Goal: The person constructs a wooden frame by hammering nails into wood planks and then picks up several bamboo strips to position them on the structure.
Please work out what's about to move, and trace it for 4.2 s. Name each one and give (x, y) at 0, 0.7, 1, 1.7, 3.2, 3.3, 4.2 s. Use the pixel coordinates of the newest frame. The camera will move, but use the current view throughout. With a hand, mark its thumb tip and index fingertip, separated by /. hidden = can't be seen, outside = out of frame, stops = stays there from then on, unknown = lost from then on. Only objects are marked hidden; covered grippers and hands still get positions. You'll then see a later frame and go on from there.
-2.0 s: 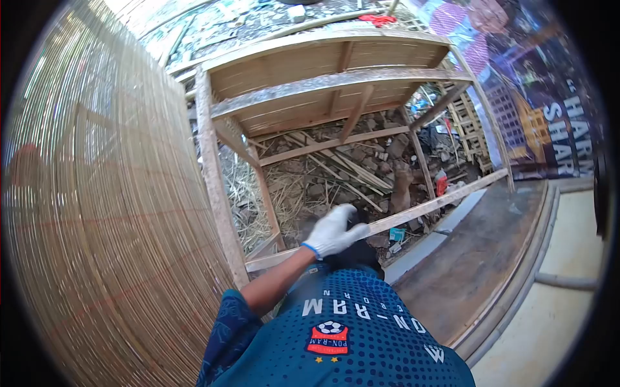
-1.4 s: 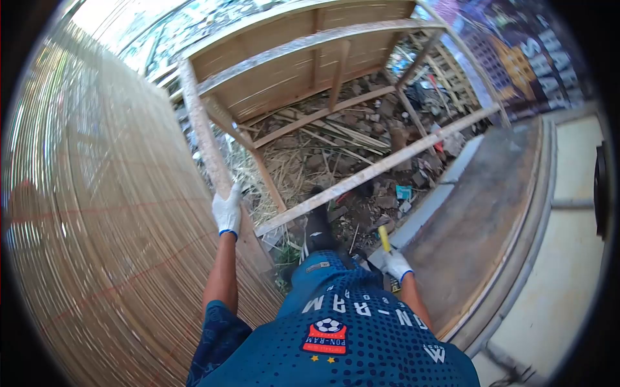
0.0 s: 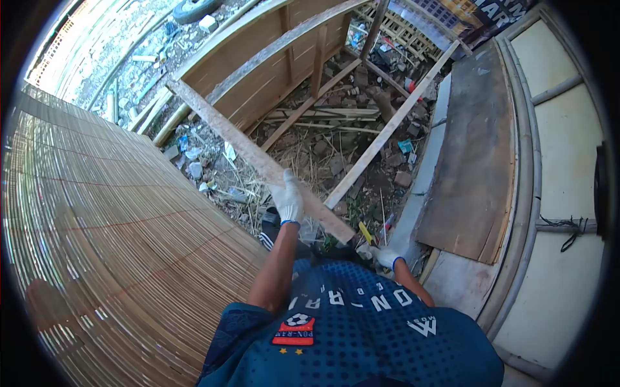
yellow-handled hammer: (366, 234) (403, 251) (379, 228) (355, 197) (350, 203) (351, 202) (303, 261)
left hand: (287, 170)/(279, 170) (294, 155)/(285, 153) (290, 153)/(282, 154) (290, 151)/(283, 152) (286, 161)/(286, 156) (275, 155)/(279, 151) (240, 116)/(242, 115)
right hand: (368, 248)/(375, 251) (361, 259)/(365, 263) (349, 241)/(350, 248) (338, 218)/(349, 226) (338, 215)/(348, 221) (337, 216)/(348, 222) (296, 241)/(294, 250)

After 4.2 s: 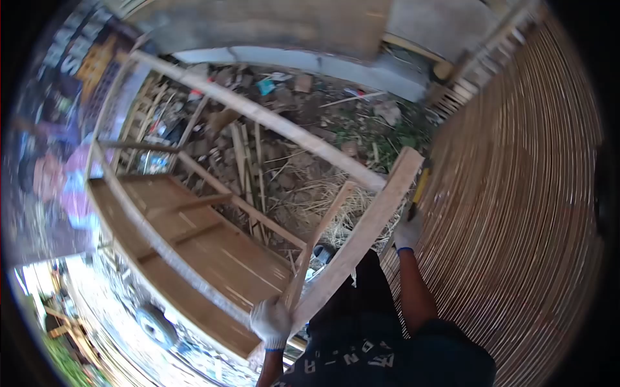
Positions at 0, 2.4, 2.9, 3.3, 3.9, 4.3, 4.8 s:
yellow-handled hammer: (419, 190) (273, 199) (273, 199) (273, 199) hidden hidden hidden
green bamboo strip: hidden hidden hidden hidden (217, 169) (193, 178) (154, 245)
green bamboo strip: hidden hidden hidden hidden (222, 162) (202, 165) (154, 231)
dark green bamboo strip: hidden hidden hidden hidden (224, 165) (201, 164) (155, 231)

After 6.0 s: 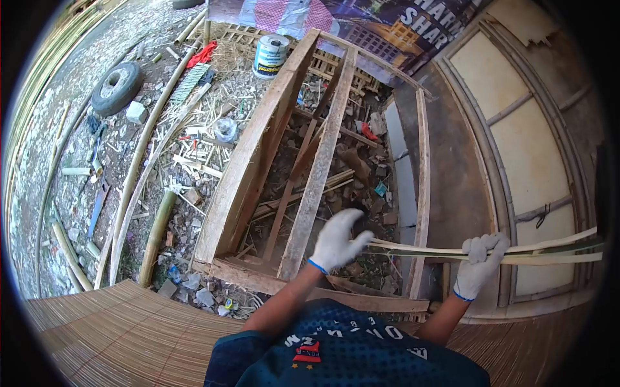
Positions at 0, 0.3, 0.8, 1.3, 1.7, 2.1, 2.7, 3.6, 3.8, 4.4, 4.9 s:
green bamboo strip: (475, 253) (489, 264) (489, 201) (465, 195) (421, 196) (408, 198) (409, 206) stops
green bamboo strip: (482, 258) (483, 268) (478, 200) (400, 172) (327, 165) (335, 183) (415, 188) (415, 183) (407, 178) (397, 178) (394, 177)
dark green bamboo strip: (480, 255) (481, 267) (474, 197) (394, 173) (322, 168) (331, 186) (414, 186) (415, 184) (403, 178) (358, 172) (366, 178)
left hand: (369, 235)/(360, 214) (407, 275)/(412, 252) (414, 262)/(412, 251) (388, 213)/(383, 218) (325, 223)/(324, 236) (335, 241)/(336, 252) (406, 219)/(399, 228) (421, 212)/(415, 219) (413, 211)/(408, 218) (371, 225)/(367, 229) (376, 225)/(373, 232)
right hand: (506, 235)/(491, 251) (544, 247)/(529, 255) (443, 230)/(431, 223) (446, 202)/(435, 201) (415, 243)/(418, 230) (399, 251)/(403, 237) (441, 282)/(442, 279) (419, 266)/(421, 256) (419, 260)/(422, 250) (418, 246)/(415, 245) (412, 250)/(417, 242)

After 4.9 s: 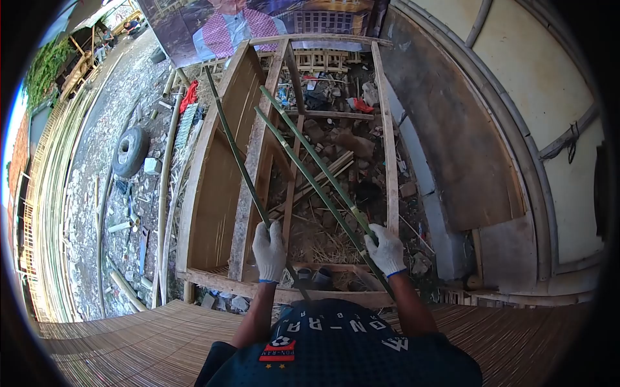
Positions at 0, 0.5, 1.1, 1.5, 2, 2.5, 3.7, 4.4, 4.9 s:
green bamboo strip: (319, 161) (321, 161) (323, 162) (331, 171) (345, 192) (342, 188) (336, 180) (337, 175) (338, 174)
dark green bamboo strip: (248, 182) (251, 178) (252, 180) (249, 185) (268, 190) (267, 190) (255, 179) (247, 185) (249, 185)
left hand: (275, 224)/(278, 230) (276, 223)/(279, 227) (275, 224)/(278, 227) (273, 225)/(276, 227) (283, 221)/(286, 224) (283, 214)/(286, 218) (274, 204)/(278, 208) (267, 213)/(271, 217) (269, 215)/(272, 219)
right hand: (367, 236)/(373, 226) (375, 238)/(380, 231) (378, 238)/(384, 228) (391, 256)/(398, 246) (403, 270)/(405, 264) (401, 267)/(401, 263) (391, 258)/(399, 253) stops

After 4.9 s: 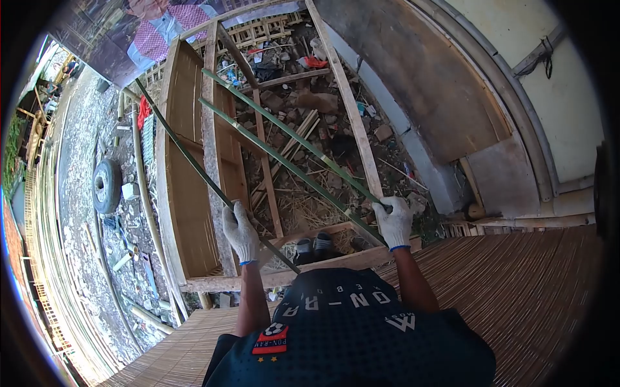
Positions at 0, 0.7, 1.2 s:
green bamboo strip: (293, 168) (317, 186) (312, 191)
green bamboo strip: (297, 138) (314, 150) (314, 150)
dark green bamboo strip: (208, 180) (240, 166) (266, 168)
left hand: (237, 203)/(243, 206) (259, 182)/(261, 188) (282, 170)/(280, 174)
right hand: (377, 206)/(385, 203) (407, 250)/(408, 246) (391, 260)/(396, 254)

